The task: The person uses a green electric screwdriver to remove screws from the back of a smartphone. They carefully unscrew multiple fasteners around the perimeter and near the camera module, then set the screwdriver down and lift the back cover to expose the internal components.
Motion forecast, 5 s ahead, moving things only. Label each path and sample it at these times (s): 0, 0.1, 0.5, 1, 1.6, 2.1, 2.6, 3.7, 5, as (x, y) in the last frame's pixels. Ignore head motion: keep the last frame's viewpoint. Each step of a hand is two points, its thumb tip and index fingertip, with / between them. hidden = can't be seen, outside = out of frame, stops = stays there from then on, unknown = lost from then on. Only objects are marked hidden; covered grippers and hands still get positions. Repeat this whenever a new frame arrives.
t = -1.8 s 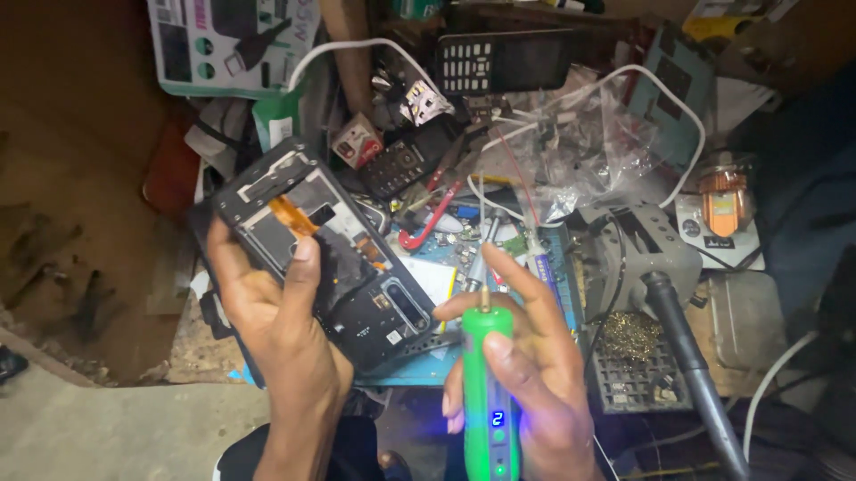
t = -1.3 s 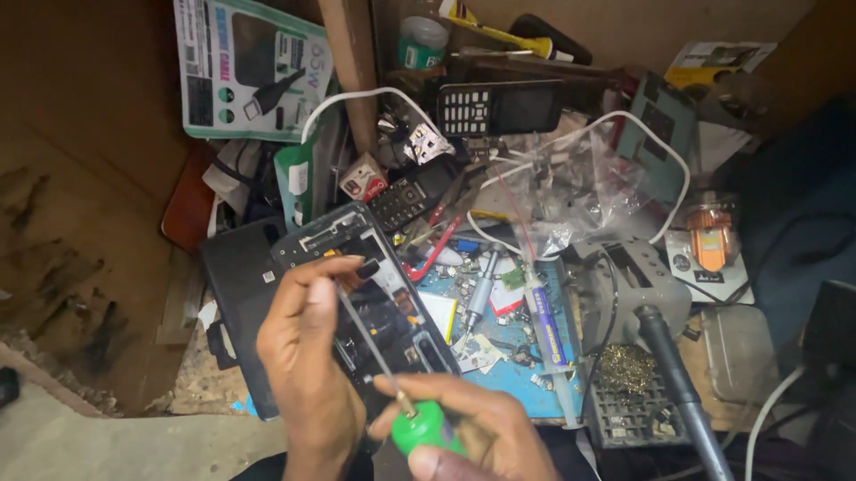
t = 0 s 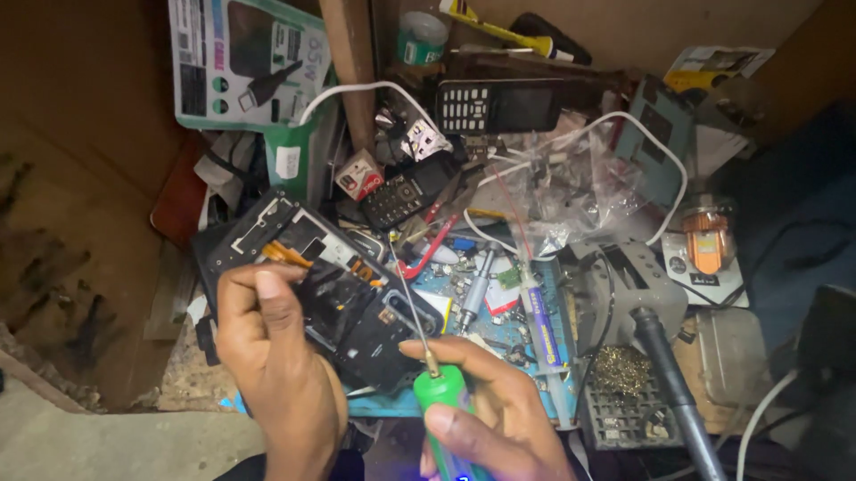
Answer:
opened black smartphone: (328, 290) (334, 293) (367, 297) (383, 293) (380, 283) (391, 277) (410, 271) (387, 272) (377, 266)
green electric screwdriver: (447, 417) (449, 416) (488, 400) outside (412, 429) (445, 414) (461, 403) (456, 425) (465, 418)
left hand: (267, 274)/(294, 278) (287, 262)/(277, 252) (320, 279)/(287, 224) (327, 290)/(287, 246) (314, 289)/(280, 235) (331, 296)/(285, 249) (364, 291)/(324, 238) (342, 284)/(331, 248) (329, 280)/(326, 243)
right hand: (442, 421)/(416, 354) (442, 416)/(414, 354) (489, 360)/(458, 297) outside/(315, 431) (400, 388)/(348, 331) (428, 384)/(405, 317) (443, 376)/(429, 312) (444, 389)/(424, 302) (457, 376)/(436, 297)

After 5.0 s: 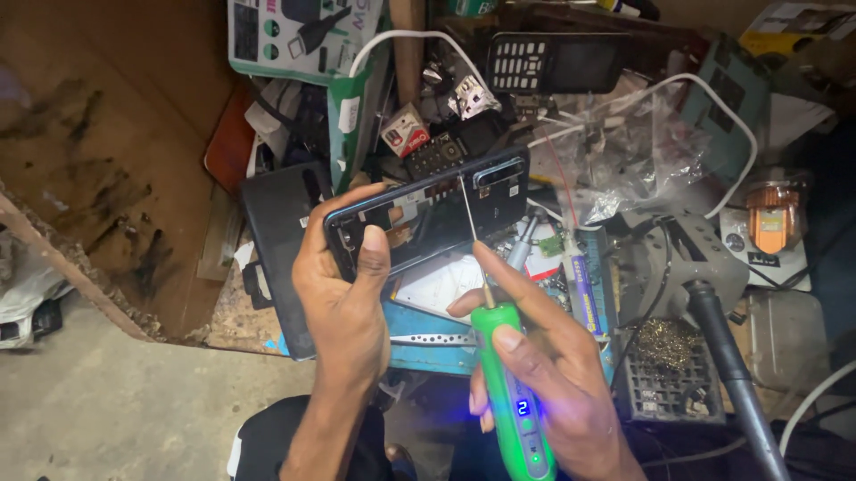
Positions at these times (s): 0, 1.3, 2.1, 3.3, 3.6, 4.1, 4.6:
green electric screwdriver: (511, 375) (530, 366) (519, 372) (518, 379) stops
left hand: (381, 227)/(376, 192) (372, 226)/(368, 191) stops
right hand: (508, 332)/(485, 254) (530, 321)/(521, 237) (512, 334)/(504, 248) (513, 338)/(480, 276) (516, 337)/(482, 276) (507, 344)/(470, 285) (511, 341)/(472, 283)

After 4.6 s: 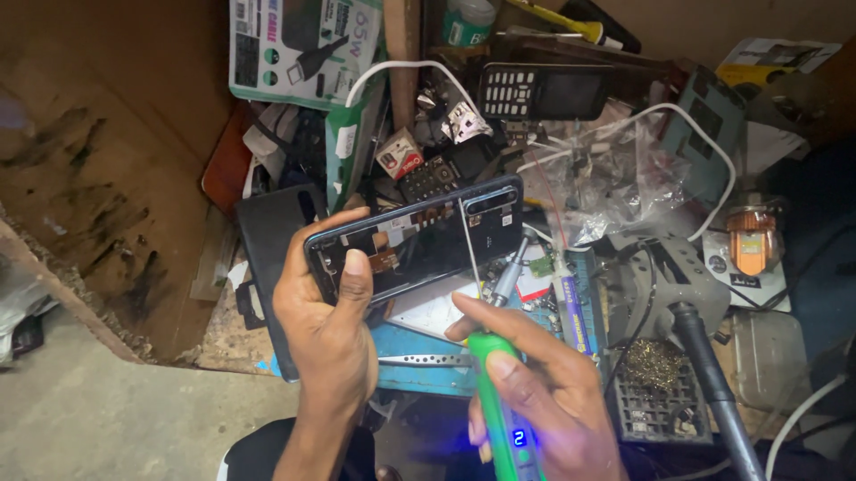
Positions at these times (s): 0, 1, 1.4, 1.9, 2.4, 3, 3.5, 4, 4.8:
green electric screwdriver: (504, 404) (496, 405) (504, 398) (503, 400) (499, 405) (498, 405) (500, 401) (504, 399) (518, 389)
right hand: (500, 362)/(463, 304) (488, 367)/(452, 310) (497, 356)/(462, 300) (497, 360)/(462, 304) (488, 367)/(456, 314) (490, 368)/(458, 316) (493, 361)/(458, 311) (499, 361)/(464, 307) (516, 348)/(488, 290)

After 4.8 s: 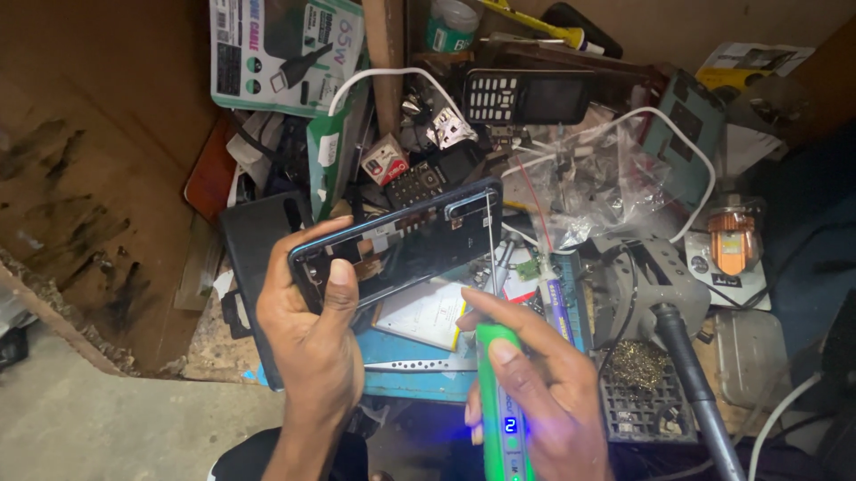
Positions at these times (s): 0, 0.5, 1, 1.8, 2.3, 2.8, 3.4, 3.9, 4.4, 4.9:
opened black smartphone: (397, 247) (395, 248) (397, 247) (398, 248) (394, 237) (441, 277) (411, 280) (403, 276) (399, 271) (388, 274)
green electric screwdriver: (503, 391) (498, 392) (487, 399) (504, 390) (506, 380) (466, 403) (446, 425) (446, 425) (444, 427) (434, 431)
left hand: (346, 259)/(340, 225) (341, 259)/(336, 222) (341, 258)/(339, 224) (341, 260)/(336, 224) (337, 262)/(298, 218) (381, 273)/(383, 268) (343, 255)/(367, 275) (322, 262)/(346, 289) (306, 261)/(335, 288) (283, 260)/(319, 288)
right hand: (500, 350)/(473, 293) (498, 351)/(470, 302) (482, 358)/(456, 310) (503, 351)/(476, 301) (516, 339)/(507, 280) (456, 383)/(453, 298) (439, 425)/(412, 353) (444, 425)/(396, 361) (442, 425)/(392, 365) (435, 437)/(387, 372)

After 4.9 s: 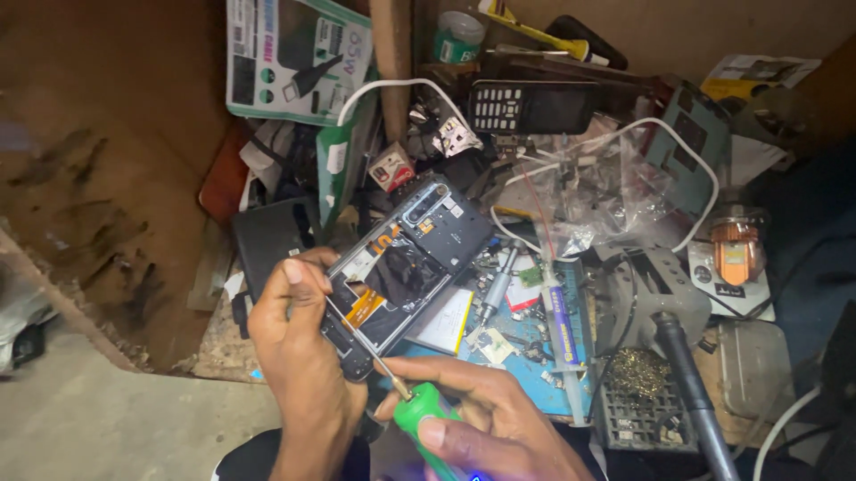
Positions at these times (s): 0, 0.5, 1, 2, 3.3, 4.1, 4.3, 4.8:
opened black smartphone: (392, 278) (380, 273) (502, 302) (481, 318) (398, 303) (427, 313) stops
green electric screwdriver: (433, 432) (465, 415) (499, 397) (473, 408) (495, 391) (476, 410) (478, 411) (473, 417)
left hand: (291, 262)/(325, 289) (264, 259)/(298, 286) (349, 264)/(361, 271) (437, 307)/(446, 317) (391, 281)/(375, 248) (420, 281)/(386, 232) (423, 283)/(389, 234) (425, 284)/(395, 231)
right hand: (434, 437)/(389, 374) (470, 414)/(427, 339) (509, 374)/(481, 292) (466, 417)/(450, 330) (486, 378)/(491, 294) (486, 382)/(463, 294) (489, 381)/(461, 297) (478, 391)/(444, 318)

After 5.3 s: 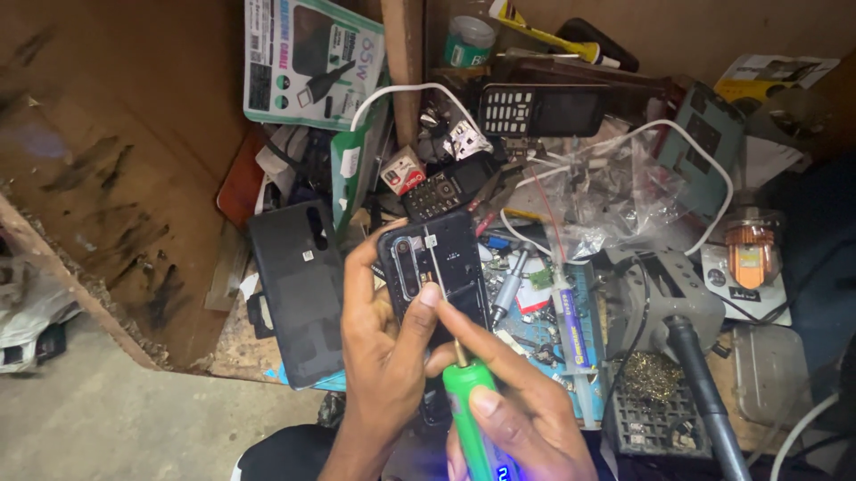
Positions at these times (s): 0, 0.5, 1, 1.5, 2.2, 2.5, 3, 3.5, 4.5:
right hand: (485, 398)/(450, 317) (483, 400)/(445, 330) (483, 397)/(439, 338) (477, 403)/(429, 352) (486, 396)/(445, 344) (481, 404)/(435, 353) (480, 406)/(437, 354) (484, 409)/(439, 356) (483, 417)/(427, 364)

